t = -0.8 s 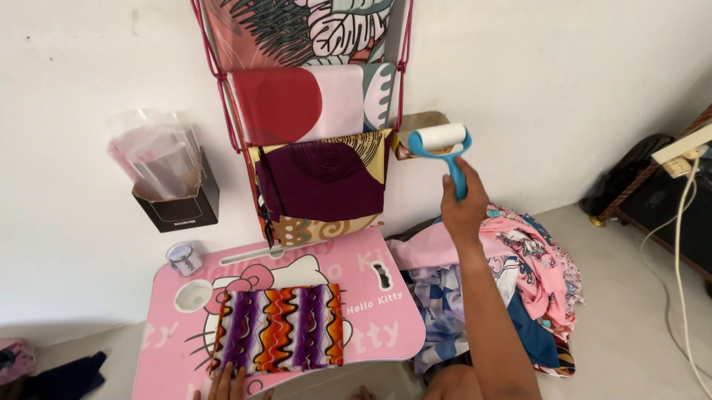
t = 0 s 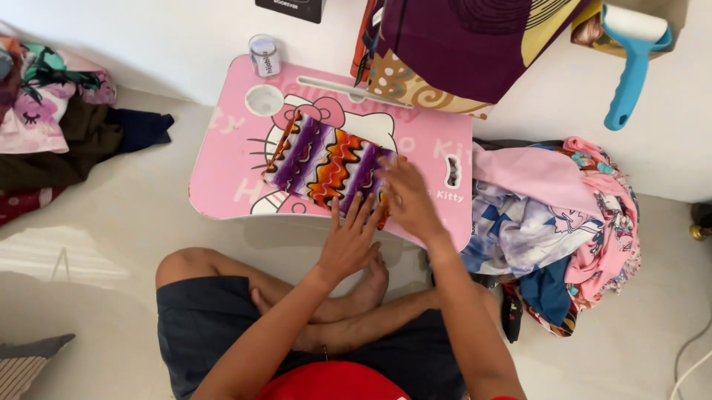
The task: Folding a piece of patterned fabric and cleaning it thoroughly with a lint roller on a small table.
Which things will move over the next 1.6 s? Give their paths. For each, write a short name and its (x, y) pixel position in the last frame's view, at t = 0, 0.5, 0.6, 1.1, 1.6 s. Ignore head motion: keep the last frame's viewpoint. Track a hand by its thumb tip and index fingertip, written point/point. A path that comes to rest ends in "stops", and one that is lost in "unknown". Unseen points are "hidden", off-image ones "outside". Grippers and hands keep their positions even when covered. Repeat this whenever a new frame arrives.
purple and orange patterned fabric: (332, 167) (333, 181) (332, 178) (336, 187) (329, 181)
left hand: (377, 240)/(382, 201) (324, 233)/(339, 215) (315, 219)/(331, 200) (317, 227)/(327, 206) (287, 199)/(307, 186)
right hand: (387, 188)/(376, 173) (376, 202)/(373, 180) (376, 206)/(375, 182) (362, 212)/(357, 185) (367, 224)/(358, 183)

